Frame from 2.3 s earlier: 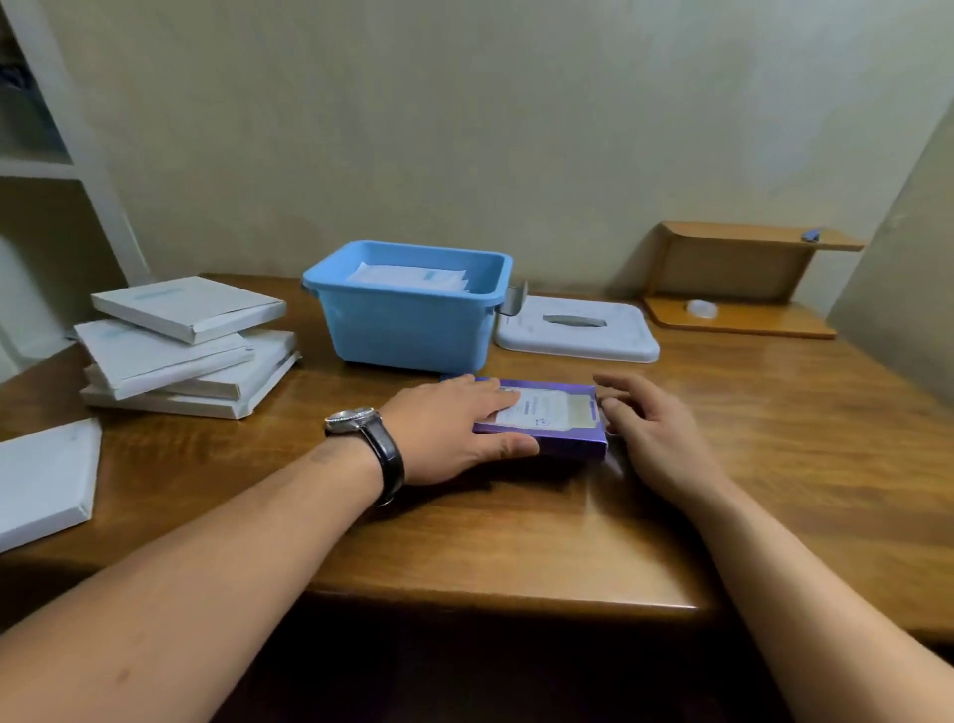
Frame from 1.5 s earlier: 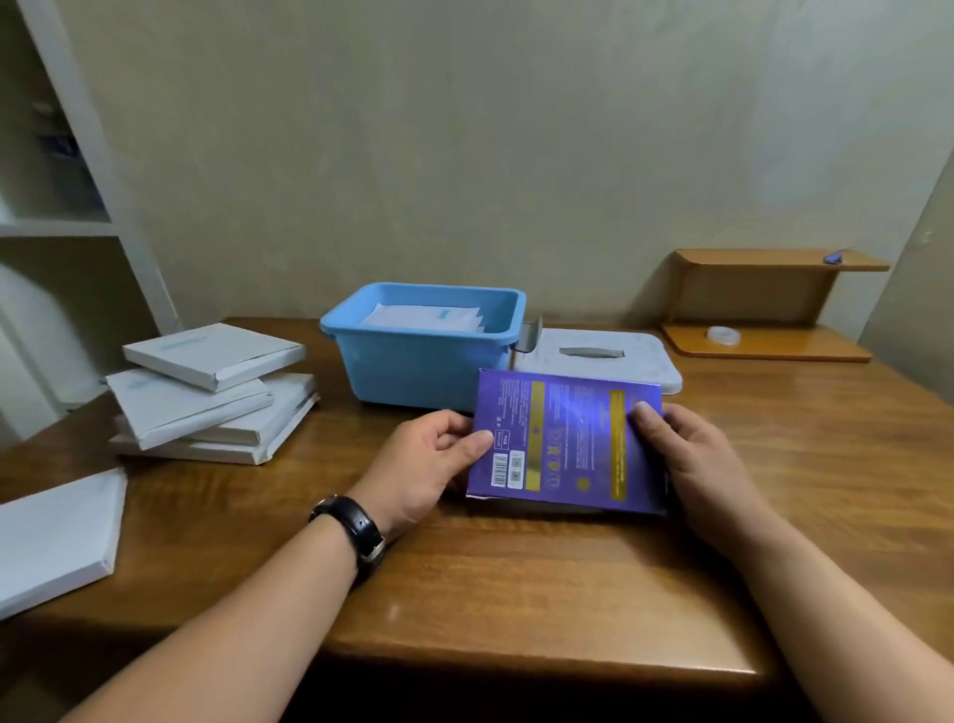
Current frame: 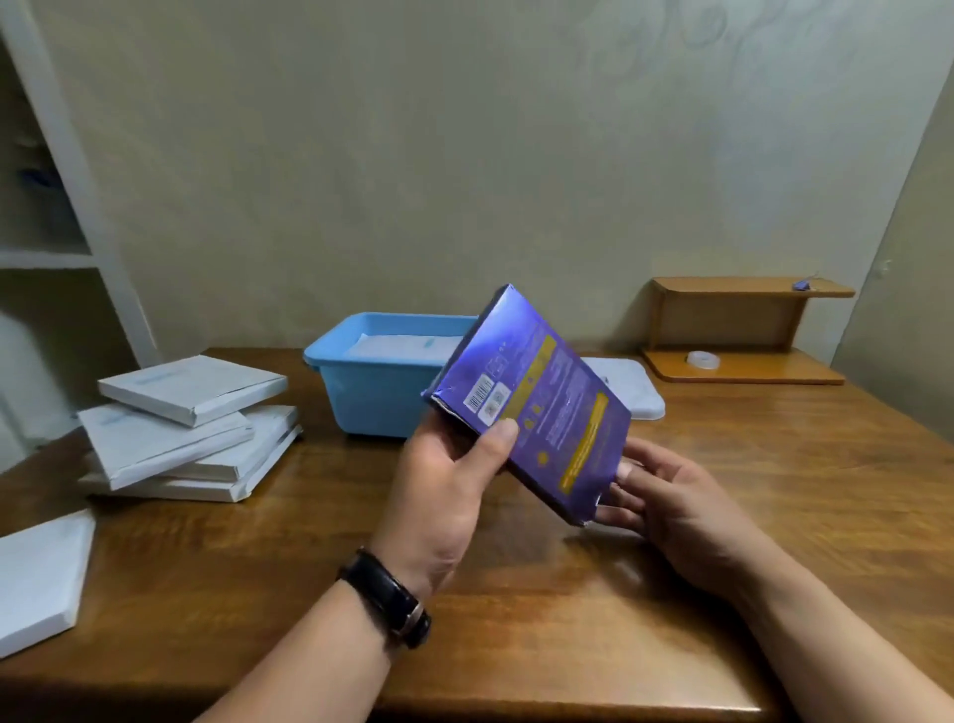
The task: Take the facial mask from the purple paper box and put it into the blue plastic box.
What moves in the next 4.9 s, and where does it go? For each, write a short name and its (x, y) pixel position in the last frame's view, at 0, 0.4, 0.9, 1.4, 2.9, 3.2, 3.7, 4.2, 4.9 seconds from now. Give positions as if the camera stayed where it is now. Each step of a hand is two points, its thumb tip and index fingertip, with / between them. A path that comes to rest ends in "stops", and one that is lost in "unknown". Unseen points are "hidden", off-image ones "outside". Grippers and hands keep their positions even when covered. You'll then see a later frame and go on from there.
purple paper box: (531, 402) (573, 407) (487, 409) (527, 440) (539, 448) (535, 452) (531, 450) (527, 462) (457, 437)
left hand: (504, 423)/(496, 389) (512, 459)/(534, 391) (500, 471)/(545, 420) (484, 470)/(515, 408) (453, 451)/(477, 456) (449, 451)/(471, 456) (445, 455)/(467, 457) (540, 539)/(493, 385) (514, 534)/(504, 347)
right hand: (602, 467)/(588, 440) (650, 426)/(641, 405) (564, 501)/(605, 388) (597, 474)/(570, 466) (642, 482)/(590, 461) (626, 506)/(593, 461) (626, 493)/(602, 452) (615, 486)/(582, 460) (543, 471)/(531, 441)

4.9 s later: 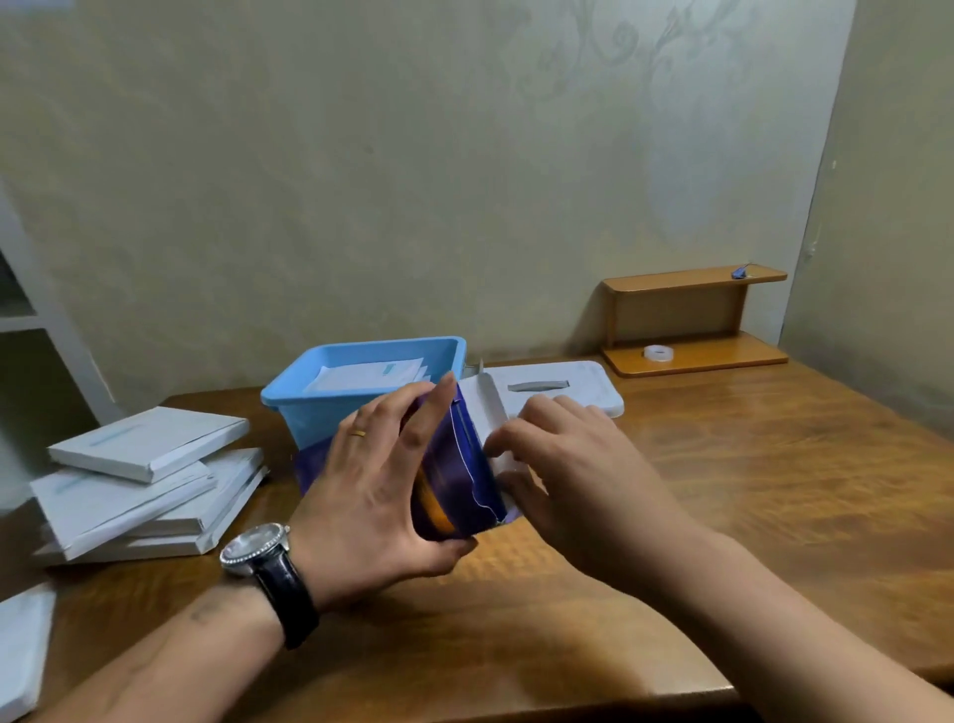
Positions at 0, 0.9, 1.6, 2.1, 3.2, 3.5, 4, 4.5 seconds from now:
purple paper box: (410, 465) (371, 477) (314, 433) (318, 436) (316, 432) (324, 431) (325, 444) (369, 519)
purple-edged facial mask packets: hidden hidden (473, 311) (359, 289) (351, 371) (370, 373) stops
left hand: (475, 553)/(444, 374) (451, 534)/(412, 407) (359, 465)/(250, 363) (338, 459)/(221, 375) (334, 453)/(211, 367) (339, 456)/(211, 370) (356, 466)/(222, 377) (409, 583)/(412, 438)
right hand: (497, 488)/(483, 460) (431, 471)/(427, 480) (537, 300)/(511, 291) (409, 285)/(393, 281) (366, 367)/(373, 385) (330, 308)/(333, 303) (307, 461)/(284, 433) (445, 497)/(442, 511)

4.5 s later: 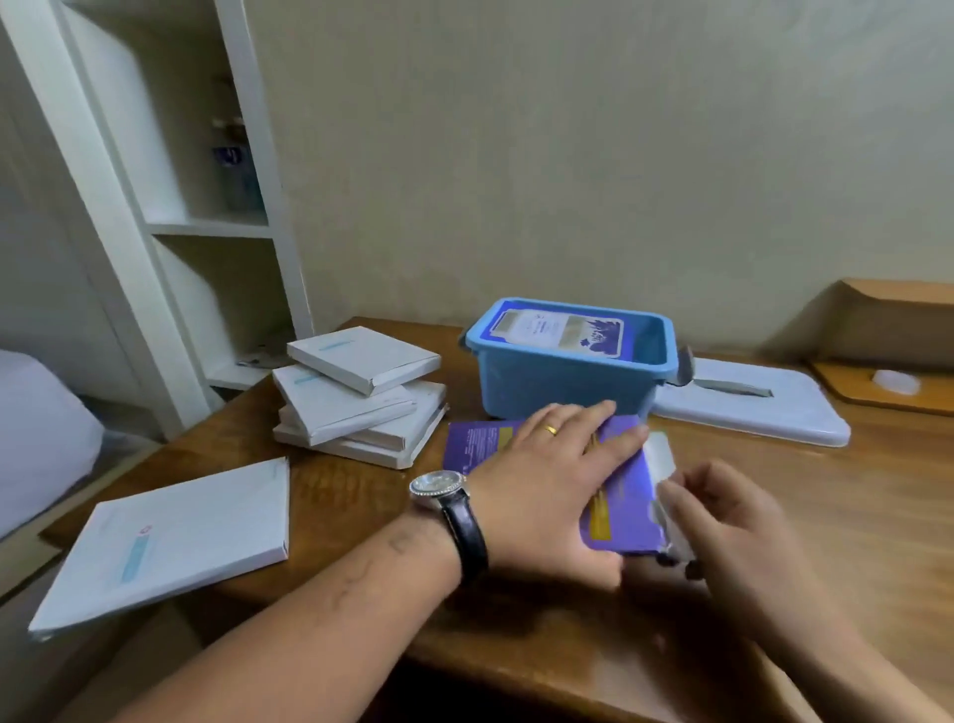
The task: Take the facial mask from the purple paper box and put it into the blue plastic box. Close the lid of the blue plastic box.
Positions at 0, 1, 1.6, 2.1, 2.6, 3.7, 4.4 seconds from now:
purple paper box: (552, 480) (499, 471) stops
white plastic lid with gray handle: (735, 397) (735, 397) (731, 393) (759, 342) (623, 174) (584, 328) (582, 327)
left hand: (620, 564)/(643, 417) (490, 334)/(492, 356) (504, 311)/(486, 313) (517, 303)/(487, 302) (491, 228)/(493, 239) (504, 322)/(492, 340) (491, 319)/(499, 327)
right hand: (665, 488)/(667, 503) (693, 345)/(687, 344) (795, 409)/(834, 427) (848, 339)/(858, 319) (720, 182)/(762, 129) (674, 340)/(692, 357) (686, 339)/(678, 354)

